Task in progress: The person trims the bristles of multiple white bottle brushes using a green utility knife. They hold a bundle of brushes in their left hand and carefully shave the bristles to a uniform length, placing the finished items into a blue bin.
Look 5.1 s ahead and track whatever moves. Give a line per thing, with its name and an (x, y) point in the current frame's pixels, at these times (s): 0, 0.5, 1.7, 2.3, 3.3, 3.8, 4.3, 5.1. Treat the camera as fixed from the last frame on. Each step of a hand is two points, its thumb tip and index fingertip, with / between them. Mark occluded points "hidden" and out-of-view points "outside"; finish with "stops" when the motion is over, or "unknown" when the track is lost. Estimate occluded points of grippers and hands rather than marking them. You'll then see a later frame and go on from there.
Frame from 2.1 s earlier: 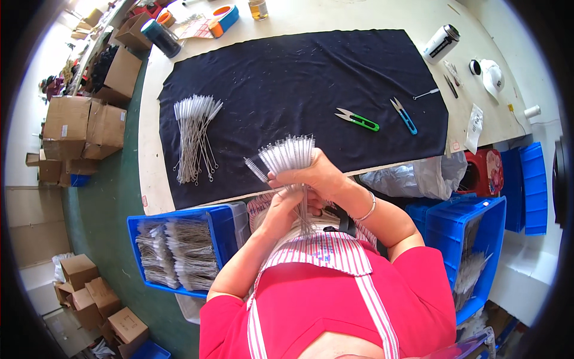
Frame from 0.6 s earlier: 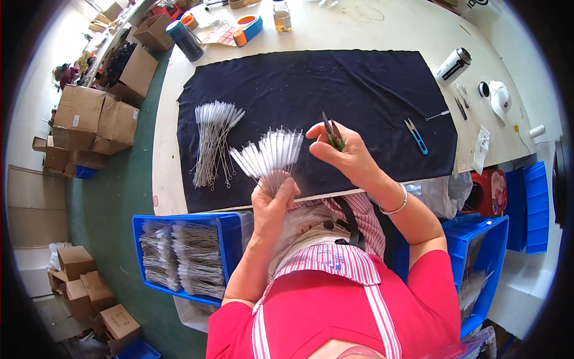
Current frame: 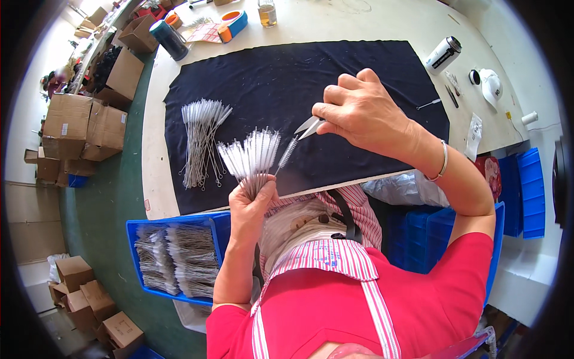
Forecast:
green thread snips: (316, 123) (314, 128) (303, 147) (380, 138) (302, 134) (301, 138) stops
fanned bundle of white brushes: (252, 171) (249, 174) (261, 162) (202, 178) (233, 184) stops
single white wire brush: (278, 171) (276, 174) (282, 154) (354, 142) (336, 162) stops
left hand: (272, 181)/(274, 179) (269, 187)/(270, 182) (281, 171)/(283, 167) (219, 164)/(222, 155) (255, 189)/(256, 182) stops
right hand: (325, 131)/(322, 112) (321, 135)/(325, 121) (286, 154)/(286, 152) (371, 121)/(376, 132) (310, 142)/(312, 124) (309, 144)/(315, 129) (309, 145)/(315, 129) (307, 145)/(320, 132)

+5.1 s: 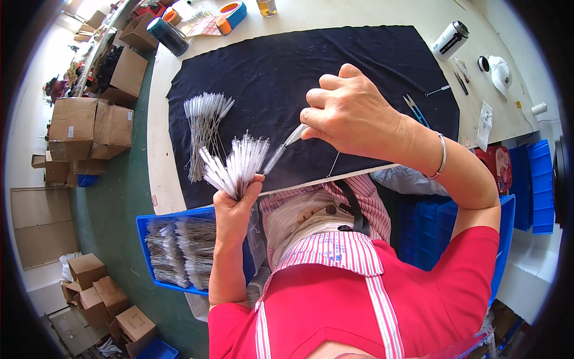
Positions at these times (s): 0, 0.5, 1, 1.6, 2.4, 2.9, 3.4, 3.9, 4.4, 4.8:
green thread snips: (300, 130) (302, 118) (358, 112) (300, 121) (303, 129) (300, 136) (300, 137) (301, 124) (299, 133) (297, 136)
fanned bundle of white brushes: (236, 179) (239, 174) (247, 166) (237, 175) (240, 176) (241, 176) (238, 176) stops
single white wire brush: (265, 173) (268, 172) (314, 143) (319, 147) stops
left hand: (258, 186)/(258, 177) (263, 183)/(265, 177) (268, 168)/(272, 166) (269, 184)/(266, 175) (269, 188)/(266, 180) (270, 190)/(266, 181) unknown
right hand: (308, 136)/(321, 121) (309, 130)/(318, 111) (342, 101)/(339, 108) (306, 127)/(309, 110) (309, 134)/(320, 121) (307, 141)/(318, 125) (308, 142)/(318, 127) (306, 130)/(317, 114) (306, 138)/(319, 124) (305, 140)/(320, 125)

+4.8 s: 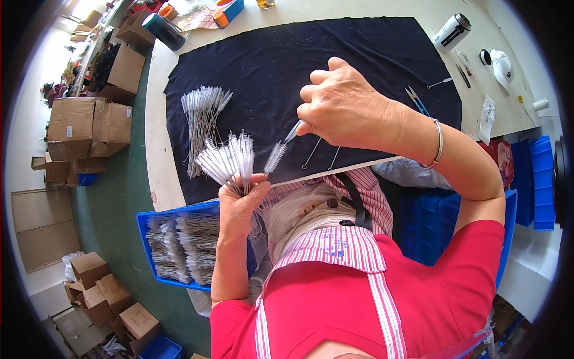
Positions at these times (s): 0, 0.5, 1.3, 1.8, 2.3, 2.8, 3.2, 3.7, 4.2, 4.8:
green thread snips: (297, 128) (297, 130) (307, 108) (364, 99) (328, 98) (298, 124) (302, 124) (306, 123) (304, 120) (302, 116)
fanned bundle of white brushes: (234, 172) (234, 173) (230, 160) (240, 148) (249, 155) (258, 158) (246, 158) (242, 159) (248, 160) (239, 167)
pair of white wire brushes: (268, 172) (268, 173) (259, 157) (323, 131) (333, 114) stops
left hand: (267, 185)/(263, 176) (267, 184)/(263, 176) (265, 167)/(260, 165) (256, 151)/(266, 149) (269, 164)/(270, 158) (273, 163)/(285, 163) (267, 160)/(271, 160) (269, 164)/(265, 159) (272, 171)/(270, 161) (262, 179)/(260, 171)
right hand: (305, 132)/(320, 117) (305, 133)/(320, 118) (290, 126)/(293, 114) (346, 94)/(344, 100) (314, 105)/(313, 107) (283, 144)/(283, 140) (283, 139)/(279, 135) (307, 111)/(290, 127) (296, 125)/(293, 125) (308, 123)/(314, 105)

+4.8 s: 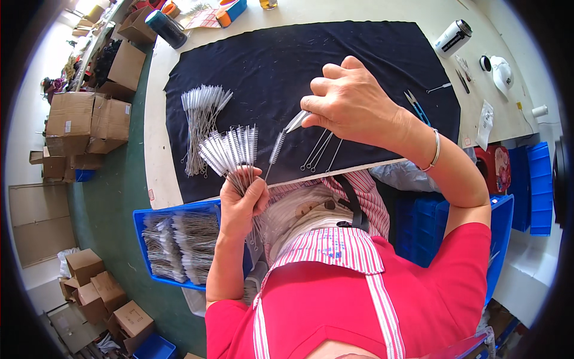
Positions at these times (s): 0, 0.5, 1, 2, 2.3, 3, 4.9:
green thread snips: (302, 118) (302, 119) (297, 140) (307, 128) (306, 129) (308, 133) (357, 101)
fanned bundle of white brushes: (238, 166) (239, 165) (249, 149) (262, 147) (262, 146) (262, 149) (249, 150)
pair of white wire brushes: hidden hidden (280, 140) (289, 128) (289, 129) (289, 131) (340, 122)
left hand: (261, 179)/(259, 171) (262, 179)/(260, 171) (272, 154)/(277, 154) (284, 151)/(287, 151) (283, 151)/(286, 152) (285, 152)/(287, 153) (267, 149)/(276, 142)
right hand: (308, 125)/(314, 107) (305, 126)/(318, 108) (278, 149)/(276, 150) (289, 133)/(291, 136) (288, 136)/(290, 138) (290, 139)/(290, 138) (343, 104)/(346, 111)

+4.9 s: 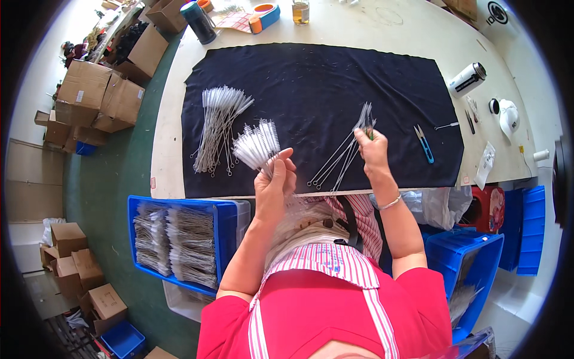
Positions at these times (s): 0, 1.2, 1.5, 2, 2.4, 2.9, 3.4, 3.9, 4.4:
green thread snips: (370, 128) (331, 130) (324, 134) (322, 137) (324, 138) (324, 142) (325, 142) (330, 133) (326, 140)
fanned bundle of white brushes: (264, 158) (268, 174) (265, 181) (268, 182) (265, 181) (267, 182) (276, 195) (270, 189) (277, 195)
left hand: (281, 160)/(291, 155) (283, 177)/(286, 176) (280, 179)/(283, 181) (282, 180)/(285, 183) (282, 182)/(287, 183) (284, 184)/(288, 187) (279, 191)/(276, 182) (276, 186)/(280, 187) (278, 189)/(276, 179)
right hand: (356, 129)/(357, 137) (334, 138)/(345, 125) (328, 141)/(346, 130) (329, 143)/(342, 133) (332, 145)/(348, 132) (333, 143)/(347, 134) (332, 148)/(351, 135) (334, 141)/(352, 131) (333, 146)/(353, 135)

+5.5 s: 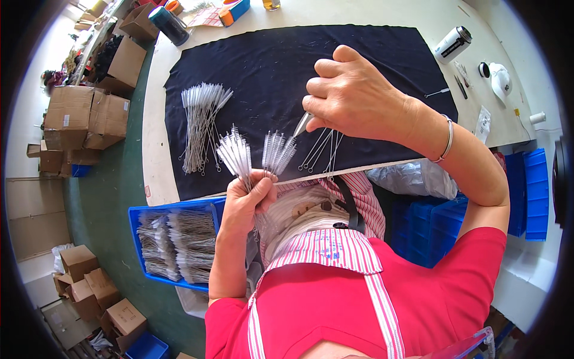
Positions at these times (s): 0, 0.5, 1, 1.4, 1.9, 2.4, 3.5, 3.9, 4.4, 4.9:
green thread snips: (306, 120) (308, 117) (308, 131) (310, 130) (316, 101) (311, 113) (367, 98) (332, 88) (310, 104) (312, 112)
fanned bundle of white brushes: (246, 169) (243, 160) (252, 157) (250, 152) (251, 157) (252, 158) (239, 148) (237, 150) (247, 155) (250, 156)
small bunch of white wire brushes: hidden hidden hidden hidden (282, 155) (283, 161) (332, 127) (319, 141) stops
left hand: (268, 178)/(273, 179) (265, 159)/(275, 156) (274, 155)/(280, 152) (276, 154)/(283, 155) (273, 162)/(278, 168) (273, 164)/(277, 172) (263, 146)/(269, 145) (270, 154)/(273, 150) (280, 166)/(286, 165) (281, 169)/(286, 167)
right hand: (317, 127)/(325, 108) (288, 138)/(290, 129) (284, 139)/(284, 139) (284, 136)/(286, 136) (319, 113)/(322, 91) (323, 120)/(324, 100) (353, 90)/(350, 98) (334, 93)/(333, 87) (319, 111)/(319, 91) (328, 118)/(324, 97)

